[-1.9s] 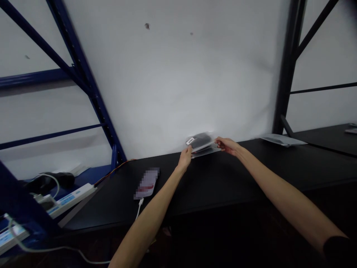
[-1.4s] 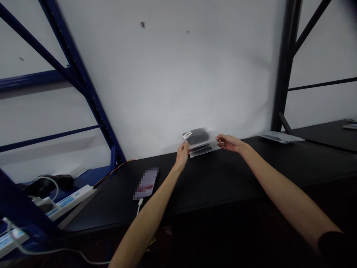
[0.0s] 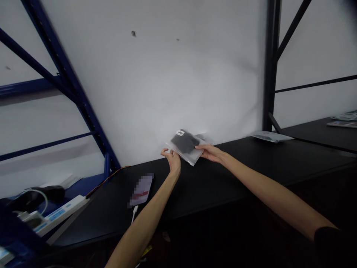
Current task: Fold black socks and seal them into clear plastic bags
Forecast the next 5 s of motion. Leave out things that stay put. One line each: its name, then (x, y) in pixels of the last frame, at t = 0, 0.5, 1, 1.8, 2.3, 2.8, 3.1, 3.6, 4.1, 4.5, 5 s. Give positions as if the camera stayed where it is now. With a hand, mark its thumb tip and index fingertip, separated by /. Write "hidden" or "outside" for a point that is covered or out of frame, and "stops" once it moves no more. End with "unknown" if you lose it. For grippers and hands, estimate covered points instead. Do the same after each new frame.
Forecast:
clear plastic zip bag: (186, 146) (188, 148) (187, 149) (200, 152) (208, 147) (225, 150) (232, 152) (236, 154) stops
black sock: (185, 143) (187, 145) (188, 147) (198, 152) (187, 147) (187, 148) (190, 149) (196, 151) (196, 154) stops
left hand: (178, 148)/(170, 148) (177, 145)/(184, 144) (184, 147)/(186, 147) (194, 152)/(196, 151) (187, 148)/(187, 148) (184, 149)/(184, 149) (186, 149)/(183, 149) (193, 152)/(187, 148) (197, 157)/(190, 152) (204, 165)/(199, 155) (194, 157)/(191, 149)
right hand: (196, 148)/(194, 143) (195, 152)/(192, 146) (197, 145)/(194, 147) (203, 145)/(201, 147) (211, 141)/(209, 139) unknown

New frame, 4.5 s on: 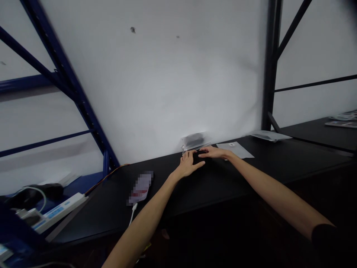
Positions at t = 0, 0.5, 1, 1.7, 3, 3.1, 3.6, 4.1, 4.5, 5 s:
black sock: (197, 156) (195, 155) (196, 160) (195, 159) (197, 158) (197, 156) (193, 140) (191, 143) (196, 172) (196, 172)
left hand: (203, 164)/(198, 154) (193, 155)/(190, 148) (185, 152)/(183, 147) (182, 153)/(181, 147) (173, 158)/(176, 155) (173, 152)/(174, 151) (159, 138)/(160, 132) (157, 138)/(159, 133) (162, 142)/(168, 145) (197, 163)/(198, 159)
right hand: (198, 157)/(195, 153) (203, 162)/(197, 155) (202, 151)/(202, 152) (205, 153)/(204, 151) (216, 146)/(214, 143) (217, 144)/(217, 142) (222, 122)/(226, 124) (221, 122)/(225, 124) (216, 129)/(218, 143) (205, 160)/(202, 158)

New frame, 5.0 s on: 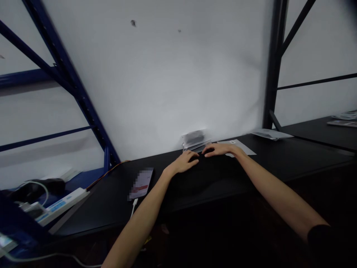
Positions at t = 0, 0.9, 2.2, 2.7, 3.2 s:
left hand: (198, 160)/(199, 156) (185, 152)/(186, 150) (190, 149)/(190, 154) (188, 148)/(189, 153) (178, 145)/(179, 149)
right hand: (206, 157)/(203, 155) (198, 144)/(196, 141) (193, 151)/(190, 149) (191, 149)/(190, 148) (199, 142)/(199, 142)

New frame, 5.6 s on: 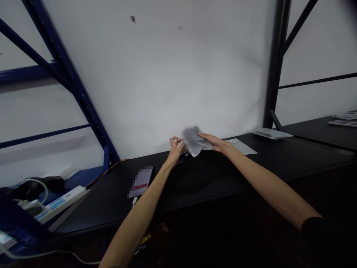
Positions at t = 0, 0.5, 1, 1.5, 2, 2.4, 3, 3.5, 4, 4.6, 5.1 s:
clear plastic zip bag: (195, 141) (192, 144) (196, 143) (219, 136) (230, 143) (229, 145) (232, 145) stops
black sock: (192, 137) (190, 140) (188, 142) (181, 138) (184, 141) (185, 143) (187, 143) (193, 143) (190, 142) (197, 150) (200, 151)
left hand: (186, 142)/(178, 139) (185, 140)/(188, 142) (186, 141)/(187, 143) (178, 139)/(179, 139) (181, 141)/(181, 142) (181, 143)/(181, 143) (186, 143)/(184, 139) (192, 144)/(189, 140) (189, 143)/(187, 139) (196, 156)/(190, 144) (191, 151)/(189, 143)
right hand: (198, 133)/(195, 138) (196, 135)/(195, 133) (196, 136)/(195, 135) (222, 127)/(223, 124) (232, 137)/(236, 132) (226, 144)/(230, 142) (194, 144)/(189, 139) (197, 137)/(194, 140) (195, 143)/(193, 139) (200, 147)/(197, 143) (209, 148)/(206, 138)

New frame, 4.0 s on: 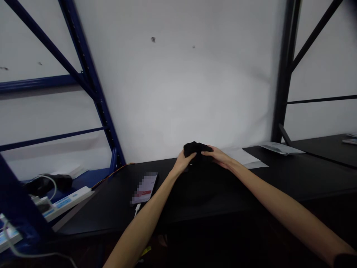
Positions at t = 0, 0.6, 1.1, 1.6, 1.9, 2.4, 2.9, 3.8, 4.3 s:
black sock: (197, 151) (203, 160) (206, 161) (205, 163) (205, 165) (204, 164) (202, 149) (203, 143) (206, 174)
left hand: (196, 152)/(193, 147) (202, 166)/(197, 153) (197, 160)/(195, 152) (186, 157)/(187, 149) (187, 158)/(186, 154) (182, 157)/(183, 157) (178, 144)/(179, 142) (172, 139)/(174, 134) (182, 147)/(186, 151)
right hand: (201, 152)/(200, 148) (206, 157)/(204, 153) (215, 158)/(212, 148) (219, 156)/(214, 148) (221, 157)/(219, 154) (223, 149)/(223, 148) (224, 134)/(226, 135) (233, 122)/(232, 124) (231, 141)/(229, 149)

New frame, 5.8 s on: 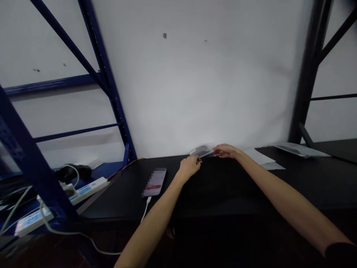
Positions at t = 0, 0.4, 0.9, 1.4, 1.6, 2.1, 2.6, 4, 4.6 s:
clear plastic zip bag: (203, 152) (213, 149) (214, 149) (207, 151) (207, 150) (213, 150) (211, 150) (216, 152) (217, 146)
black sock: (202, 151) (212, 149) (213, 151) (213, 151) (212, 151) (212, 151) (210, 150) (203, 154) (197, 139)
left hand: (199, 163)/(200, 161) (202, 160)/(203, 156) (202, 156)/(203, 156) (204, 158)/(204, 160) (204, 158)/(204, 160) (204, 155)/(205, 156) (196, 151)/(197, 153) (199, 157)/(200, 152) (192, 142)/(193, 143)
right hand: (211, 149)/(214, 150) (229, 145)/(229, 144) (218, 143)/(220, 139) (207, 157)/(207, 155) (209, 157)/(207, 155) (221, 150)/(219, 148) (228, 148)/(227, 146) (215, 158)/(211, 147) (226, 143)/(220, 138)

